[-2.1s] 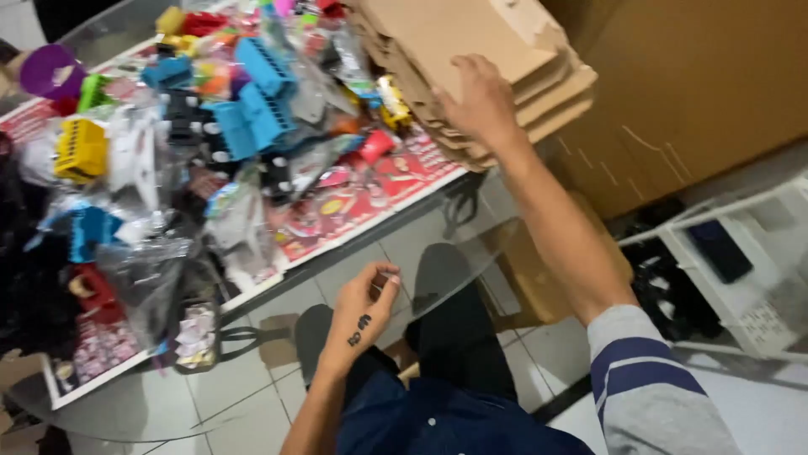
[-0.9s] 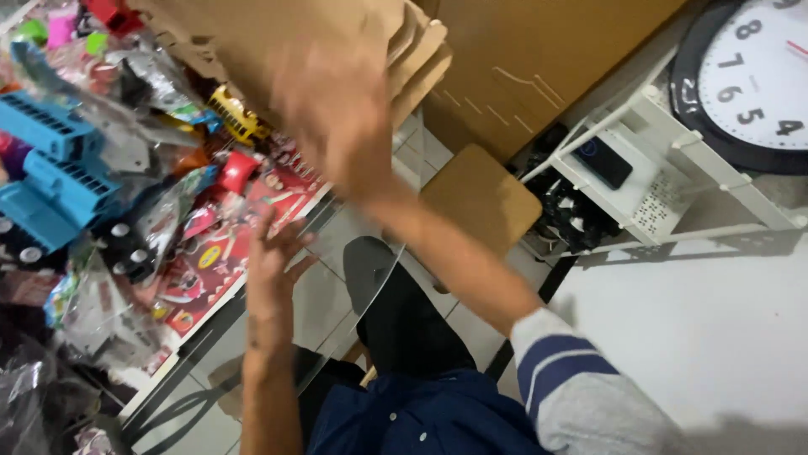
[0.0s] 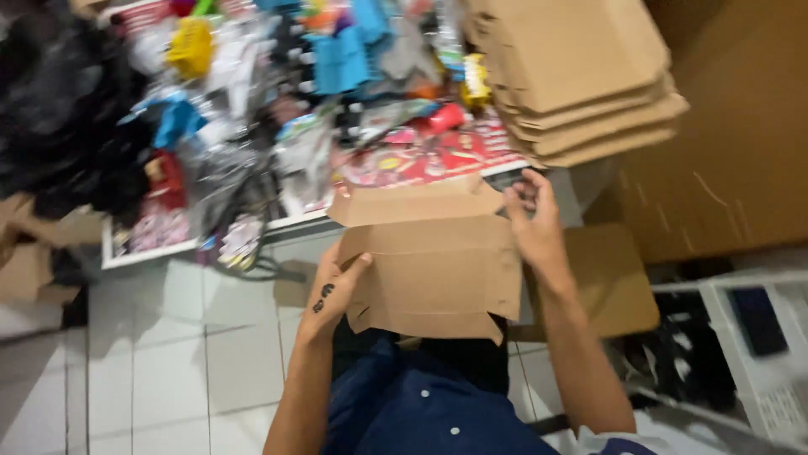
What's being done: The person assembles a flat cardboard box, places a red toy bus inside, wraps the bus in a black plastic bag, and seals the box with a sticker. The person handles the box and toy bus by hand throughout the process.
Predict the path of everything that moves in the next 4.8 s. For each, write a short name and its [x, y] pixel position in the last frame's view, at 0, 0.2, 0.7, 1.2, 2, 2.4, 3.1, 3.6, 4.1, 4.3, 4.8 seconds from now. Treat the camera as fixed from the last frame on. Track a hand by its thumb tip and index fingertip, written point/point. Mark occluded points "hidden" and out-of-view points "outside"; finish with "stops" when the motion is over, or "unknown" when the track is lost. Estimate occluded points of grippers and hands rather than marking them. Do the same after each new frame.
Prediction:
brown cardboard folding box: [427, 259] [408, 257] [383, 244] [387, 239] [385, 241] [392, 187] [391, 194] [378, 201] [387, 189] [382, 203] [397, 225]
left hand: [373, 246]/[380, 235] [347, 267]/[353, 251] [311, 233]/[315, 244] [310, 201]/[314, 221] [301, 188]/[313, 199] [284, 119]/[267, 103] [432, 216]/[432, 201] [429, 205]/[430, 214] [423, 201]/[426, 204] [425, 183]/[420, 202] [431, 208]/[429, 219]
right hand: [510, 193]/[527, 173] [490, 190]/[482, 180] [442, 189]/[439, 179] [460, 162]/[461, 159] [448, 147]/[463, 179] [465, 207]/[476, 219] [447, 192]/[446, 209] [441, 240]/[441, 194] [445, 219]/[445, 221] [437, 232]/[434, 232] [472, 218]/[471, 222]

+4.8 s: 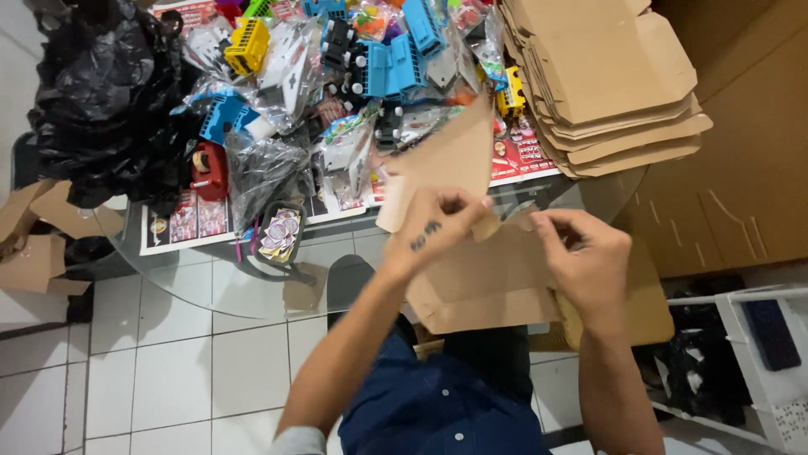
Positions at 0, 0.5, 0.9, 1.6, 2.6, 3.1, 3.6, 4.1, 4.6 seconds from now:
brown cardboard folding box: [461, 221] [448, 227] [444, 247] [438, 247] [448, 205] [449, 204] [445, 205] [444, 198] [437, 193]
left hand: [492, 207]/[489, 217] [484, 226]/[488, 243] [483, 217]/[487, 232] [517, 237]/[501, 228] [501, 196]/[502, 210] [499, 197]/[502, 208] [501, 203]/[502, 209] [501, 204]/[504, 212] [494, 201]/[477, 205]
right hand: [536, 217]/[535, 220] [506, 252]/[510, 255] [514, 230]/[515, 231] [529, 227]/[536, 233] [514, 201]/[512, 208] [510, 198]/[510, 207] [508, 198]/[511, 206] [515, 199]/[512, 207] [531, 217]/[524, 233]

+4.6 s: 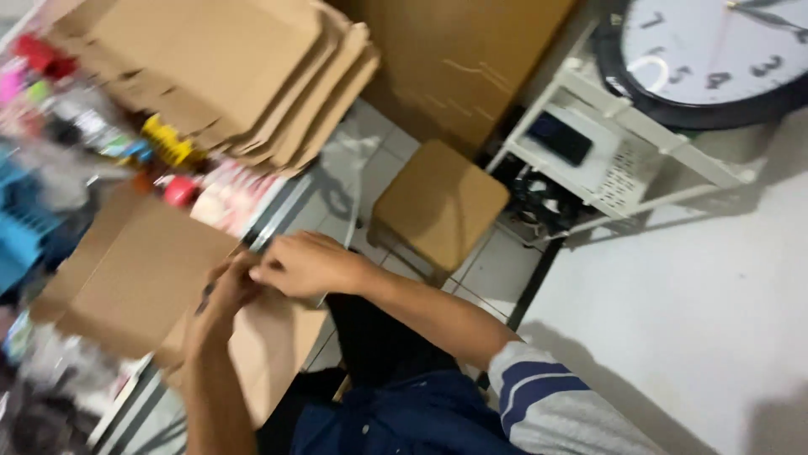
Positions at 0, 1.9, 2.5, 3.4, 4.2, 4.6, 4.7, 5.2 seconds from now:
brown cardboard folding box: [183, 303] [190, 266] [190, 266] [190, 266] [190, 266] [228, 295] [224, 291] [230, 289]
left hand: [254, 251]/[251, 260] [446, 207]/[425, 206] [446, 221]/[420, 214] [250, 354]/[238, 329] [284, 332]/[272, 325] [266, 295]/[271, 286] [253, 275]/[269, 270] [256, 258]/[270, 255]
right hand: [261, 269]/[279, 277] [526, 150]/[538, 148] [526, 154]/[538, 150] [544, 147]/[553, 122] [271, 228]/[291, 233] [269, 250]/[269, 245] [269, 247]/[268, 238] [253, 263]/[259, 257]

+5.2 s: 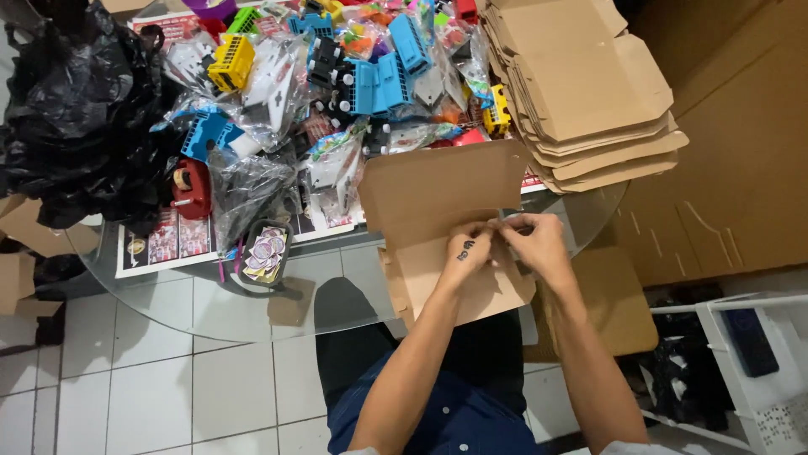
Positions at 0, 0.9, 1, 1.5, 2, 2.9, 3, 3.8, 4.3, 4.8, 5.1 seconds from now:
brown cardboard folding box: [448, 227] [455, 215] [458, 218] [448, 199] [463, 210] [464, 219] [470, 242] [452, 203] [452, 206] [451, 214] [449, 207]
left hand: [496, 225]/[498, 230] [394, 256]/[371, 246] [391, 258]/[380, 246] [382, 248]/[386, 238] [384, 236]/[389, 238] [386, 240]/[395, 244] [386, 242]/[396, 242] [381, 237]/[387, 244] [380, 229]/[388, 238] [386, 227]/[388, 237] [385, 235]/[382, 231]
right hand: [500, 226]/[502, 226] [510, 209]/[512, 216] [507, 207]/[513, 214] [382, 222]/[399, 227] [407, 237]/[406, 233] [406, 236]/[401, 233] [412, 242]/[411, 240] [395, 231]/[398, 231] [394, 224]/[394, 226] [393, 232]/[395, 235] [393, 236]/[391, 233]

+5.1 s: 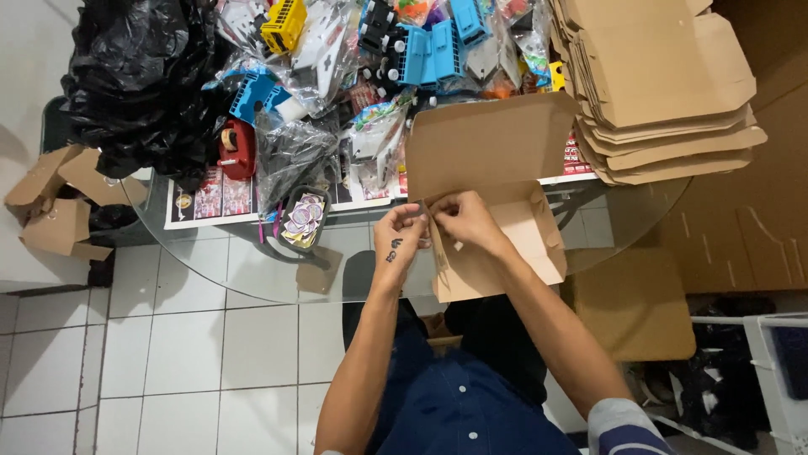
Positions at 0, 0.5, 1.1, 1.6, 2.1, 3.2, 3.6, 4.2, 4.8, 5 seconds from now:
left hand: [424, 216]/[420, 210] [425, 228]/[417, 219] [427, 251]/[434, 258] [437, 250]/[440, 259] [439, 242]/[440, 250] [447, 240]/[444, 240] [434, 243]/[436, 232] [432, 227]/[422, 213] [543, 259]/[543, 257] [541, 262]/[534, 261]
right hand: [430, 216]/[427, 214] [417, 194]/[426, 206] [432, 280]/[434, 265] [454, 244]/[456, 254] [450, 239]/[448, 245] [447, 239]/[439, 242] [437, 246]/[442, 249] [523, 236]/[542, 227] [554, 231]/[551, 240] [558, 238]/[552, 243]

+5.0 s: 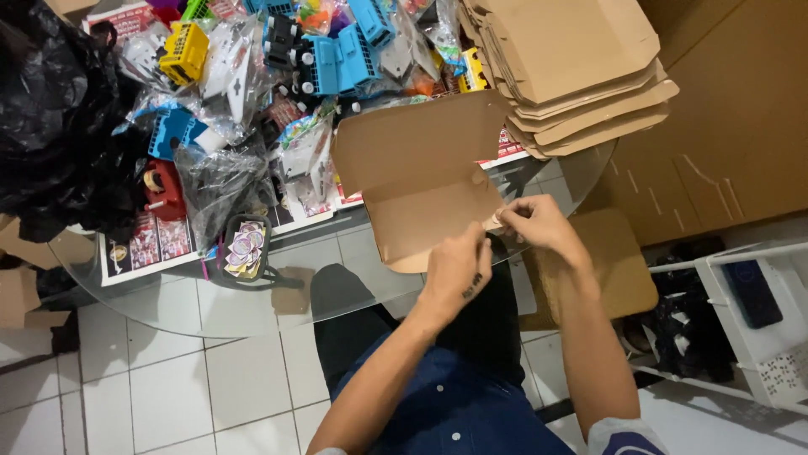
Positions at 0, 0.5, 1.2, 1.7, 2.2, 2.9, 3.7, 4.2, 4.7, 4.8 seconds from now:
brown cardboard folding box: [423, 179] [423, 178] [419, 178] [416, 176] [416, 174] [413, 176] [420, 179] [420, 197] [419, 203] [421, 206]
left hand: [486, 245]/[481, 244] [490, 225]/[484, 240] [480, 218]/[480, 228] [478, 217]/[481, 229] [480, 221]/[482, 231] [483, 221]/[480, 228] [336, 180]/[297, 152] [351, 172]/[350, 169] [356, 184]/[353, 177] [358, 187]/[356, 183]
right hand: [501, 217]/[497, 224] [493, 223]/[493, 225] [493, 214]/[489, 217] [489, 212]/[491, 216] [489, 214]/[490, 219] [489, 219]/[491, 217] [489, 213]/[490, 216] [412, 179]/[422, 185] [364, 172]/[367, 173] [367, 177]/[367, 180]

